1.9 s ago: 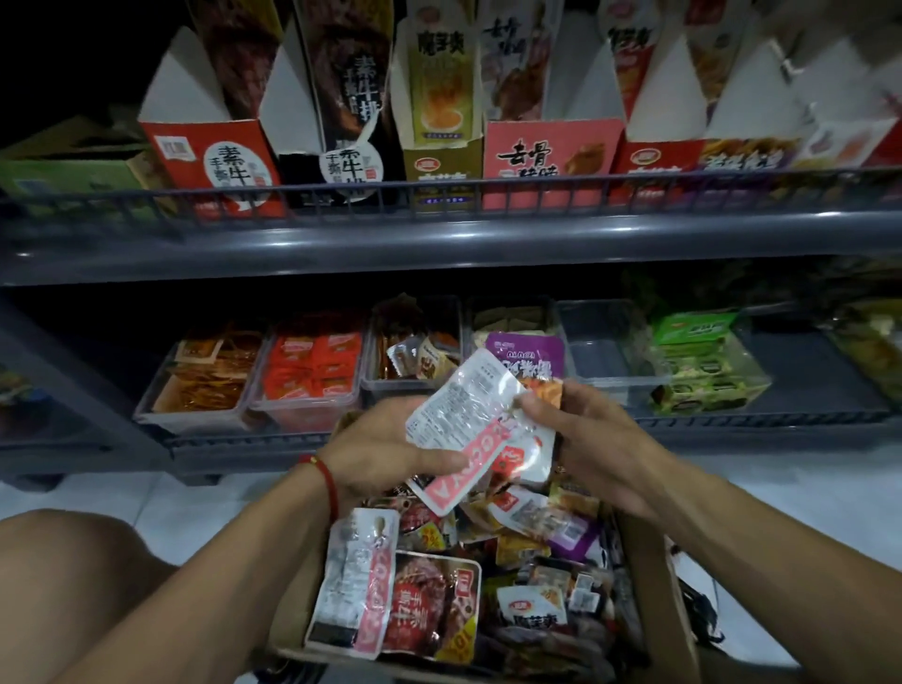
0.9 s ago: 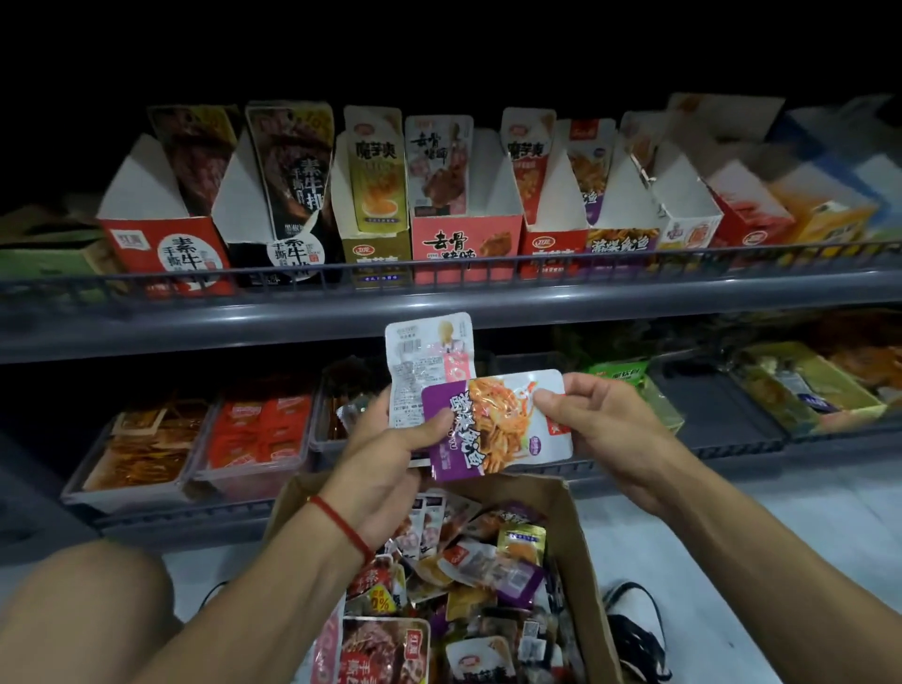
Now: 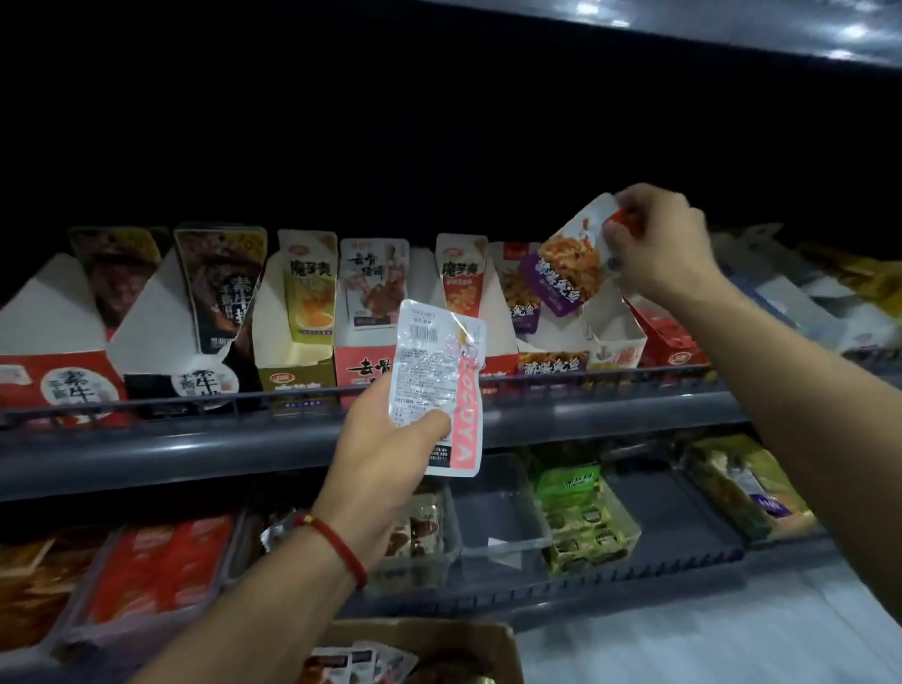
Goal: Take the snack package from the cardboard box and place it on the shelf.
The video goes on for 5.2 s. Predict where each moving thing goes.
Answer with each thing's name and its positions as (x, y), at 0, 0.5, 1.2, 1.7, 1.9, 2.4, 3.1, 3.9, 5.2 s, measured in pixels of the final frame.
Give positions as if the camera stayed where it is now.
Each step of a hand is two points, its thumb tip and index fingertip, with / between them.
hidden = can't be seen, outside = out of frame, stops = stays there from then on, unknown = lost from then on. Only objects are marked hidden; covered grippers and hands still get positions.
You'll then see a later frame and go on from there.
purple and white squid snack packet: (575, 257) (528, 289) (522, 283) (520, 271) stops
white and pink pork trotter packet: (438, 388) (435, 392) (432, 399) (422, 407) (422, 397) (419, 228) (402, 284) (398, 282) (366, 288)
left hand: (450, 419)/(456, 372) (439, 418)/(442, 369) (428, 423)/(436, 371) (361, 428)/(395, 333) (351, 414)/(332, 336) (268, 412)/(256, 367) (220, 450)/(221, 406) (220, 453)/(222, 405) outside
right hand: (614, 219)/(616, 195) (524, 258)/(516, 243) (533, 250)/(520, 230) (459, 407)/(438, 364) (447, 368)/(435, 330) (437, 187)/(430, 181) (410, 246)/(400, 235) (414, 242)/(410, 236) (371, 673)/(343, 643)

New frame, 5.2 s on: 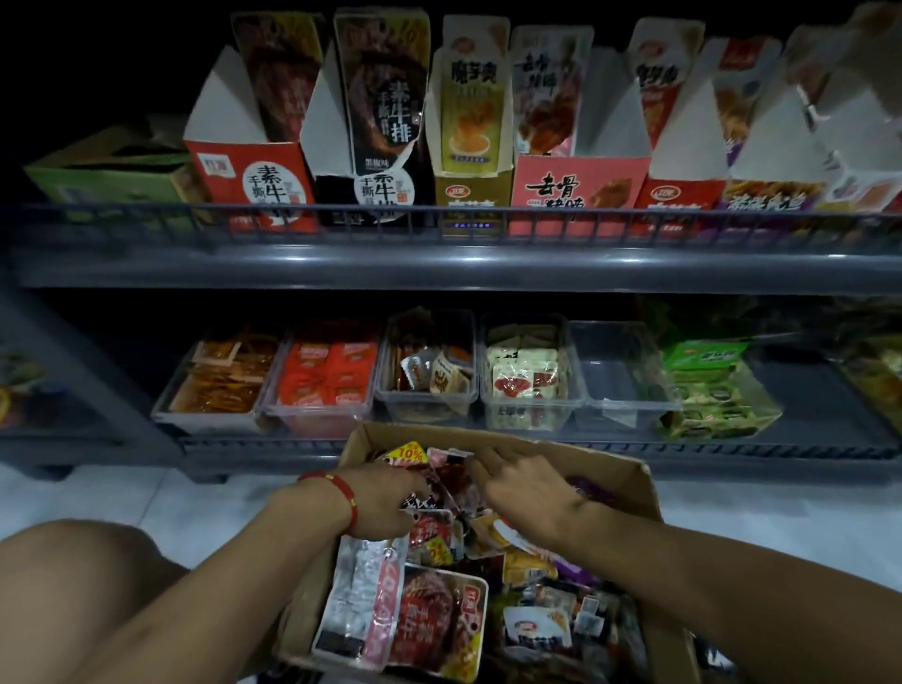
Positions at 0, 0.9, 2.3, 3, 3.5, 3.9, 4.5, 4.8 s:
white and pink pork trotter packet: hidden (496, 400) (545, 245) (556, 114) (547, 102) stops
purple and white squid snack packet: (543, 553) (543, 553) (543, 553) (543, 553) (543, 553) (543, 553) (560, 510) (570, 487)
left hand: (416, 523)/(421, 496) (471, 414)/(458, 389) (503, 332)/(456, 207) (428, 288)/(407, 218) (427, 308)/(429, 253) (430, 470)/(452, 443) (444, 518)/(459, 479) (432, 511)/(446, 474)
right hand: (504, 485)/(478, 459) (531, 431)/(519, 435) (574, 225)/(560, 185) (553, 104)/(563, 85) (565, 45)/(565, 15) (496, 365)/(491, 358) (485, 550)/(499, 529) (501, 498)/(507, 506)

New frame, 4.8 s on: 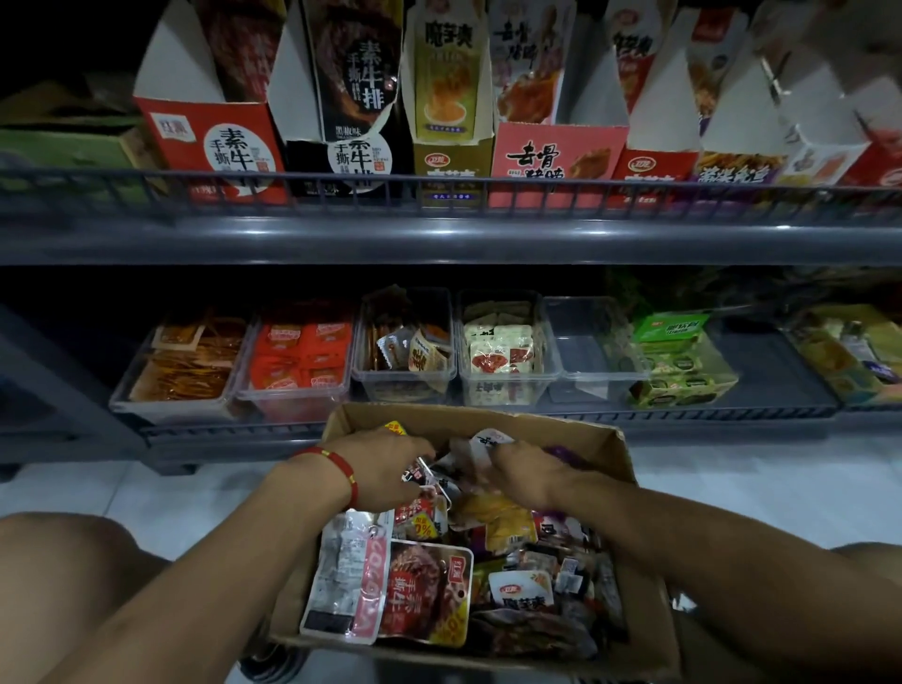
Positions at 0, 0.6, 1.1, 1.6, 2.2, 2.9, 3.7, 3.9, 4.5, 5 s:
purple and white squid snack packet: (554, 444) (575, 405) (572, 380) (716, 209) (731, 79) (705, 85) (708, 76) stops
white and orange vegetable snack packet: (430, 479) (450, 386) (517, 336) (506, 298) (483, 262) (492, 272) (624, 219) (886, 1) (801, 61) (779, 65)
left hand: (421, 485)/(433, 448) (452, 392)/(458, 366) (540, 404)/(538, 349) (525, 320)/(522, 280) (498, 258)/(496, 235) (514, 265)/(509, 241) (548, 335)/(543, 274) (556, 260)/(569, 190) (627, 170)/(665, 102) (631, 177)/(679, 114)
right hand: (487, 469)/(492, 477) (581, 375)/(573, 365) (593, 361)/(616, 327) (782, 187)/(768, 187) (765, 37)/(768, 7) (731, 33)/outside (673, 167)/(667, 144) outside (835, 11)/outside (802, 30)/(796, 3)

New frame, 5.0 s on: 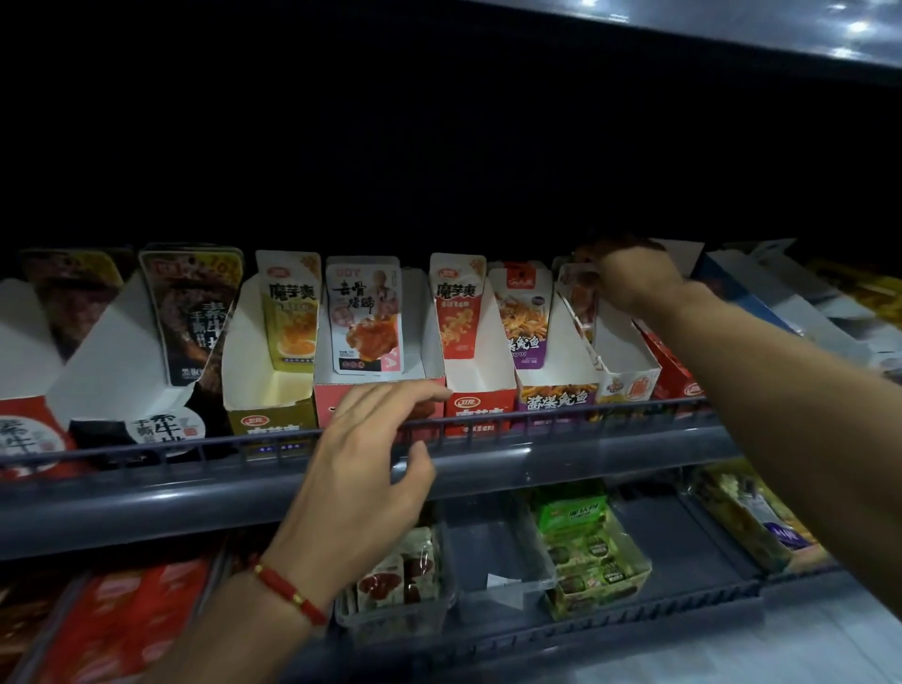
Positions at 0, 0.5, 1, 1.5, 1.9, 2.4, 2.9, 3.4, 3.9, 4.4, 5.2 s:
black vegetarian steak packet: hidden hidden hidden hidden hidden outside outside (309, 643) (192, 259) (207, 319) (193, 326)
white and orange vegetable snack packet: hidden hidden hidden hidden hidden outside outside (145, 627) outside outside (175, 575)
left hand: (431, 442)/(459, 391) (384, 486)/(421, 442) outside unknown
right hand: (587, 279)/(579, 259) (580, 245)/(585, 236) outside outside outside (456, 669)/(453, 659) outside (325, 644)/(324, 584) (174, 224)/(178, 205) (174, 292)/(186, 265) (215, 579)/(234, 553)

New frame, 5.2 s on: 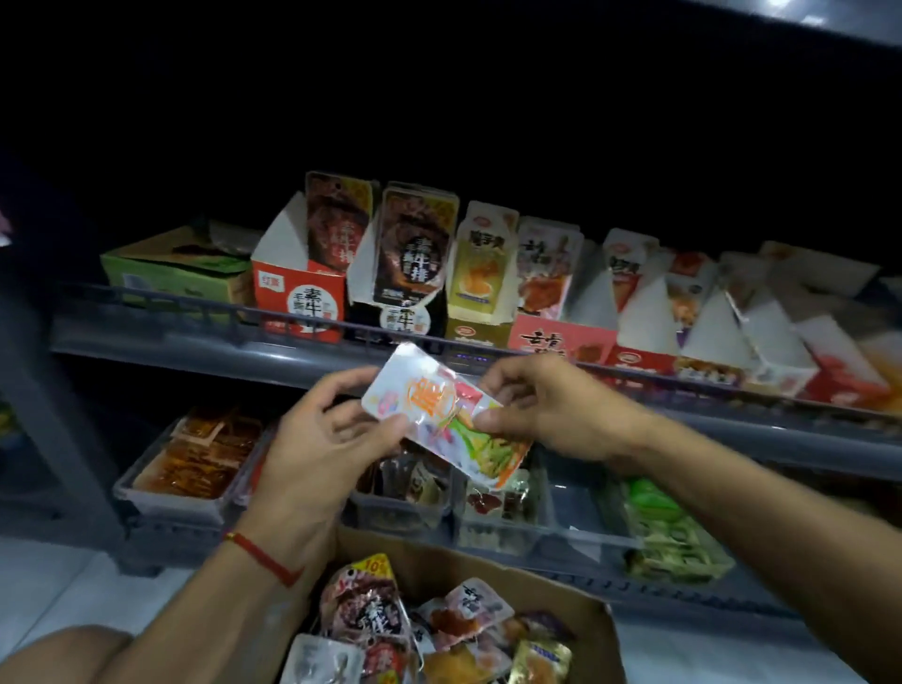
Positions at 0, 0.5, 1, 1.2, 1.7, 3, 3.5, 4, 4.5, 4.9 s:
white and orange vegetable snack packet: (445, 416) (656, 412) (801, 283) (760, 312) (747, 307) hidden hidden (751, 291) stops
red and white konjac snack packet: hidden hidden hidden hidden hidden hidden outside (542, 580) (540, 493) (704, 255)
yellow and white konjac snack packet: hidden hidden hidden hidden hidden (448, 676) (454, 649) (462, 587) (467, 502) (435, 471)
left hand: (419, 426)/(389, 385) (649, 407)/(657, 380) (651, 352)/(680, 325) (645, 353)/(673, 326) (632, 378)/(664, 353) outside/(407, 664) outside/(454, 581) (466, 601)/(459, 585) (478, 533)/(457, 496) (424, 479)/(424, 466)
right hand: (473, 426)/(482, 414) (690, 370)/(696, 359) (870, 244)/(862, 228) (800, 280)/(790, 270) (788, 290)/(795, 281) outside (504, 646)/(508, 643) (567, 527)/(569, 530) (576, 482)/(575, 458) (746, 232)/(754, 222)

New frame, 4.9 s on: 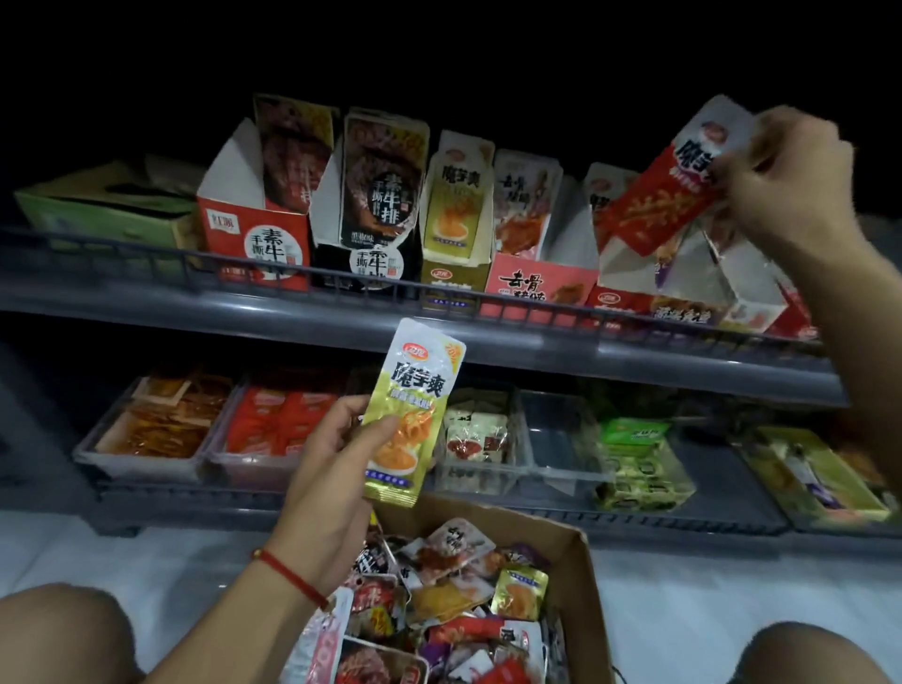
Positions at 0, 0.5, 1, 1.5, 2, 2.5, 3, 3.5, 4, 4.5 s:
red and white konjac snack packet: (679, 176) (612, 221) (606, 210) (607, 210) (609, 201) stops
yellow and white konjac snack packet: (409, 412) (410, 404) (407, 409) (411, 405) (425, 394) (497, 153) (463, 200) (455, 194) stops
left hand: (398, 420)/(398, 407) (398, 406)/(405, 394) (400, 410)/(407, 398) (401, 411)/(408, 398) (409, 407)/(411, 389) (385, 403)/(379, 373) (385, 416)/(382, 382) (373, 432)/(379, 410) (416, 628)/(420, 595) (423, 647)/(427, 609)
right hand: (722, 150)/(730, 141) (621, 194)/(626, 176) (646, 173)/(641, 160) (643, 195)/(636, 175) (434, 346)/(431, 325) (520, 91)/(530, 77) (453, 159)/(460, 135) (458, 128)/(456, 106) (502, 598)/(497, 572) (512, 654)/(508, 641)

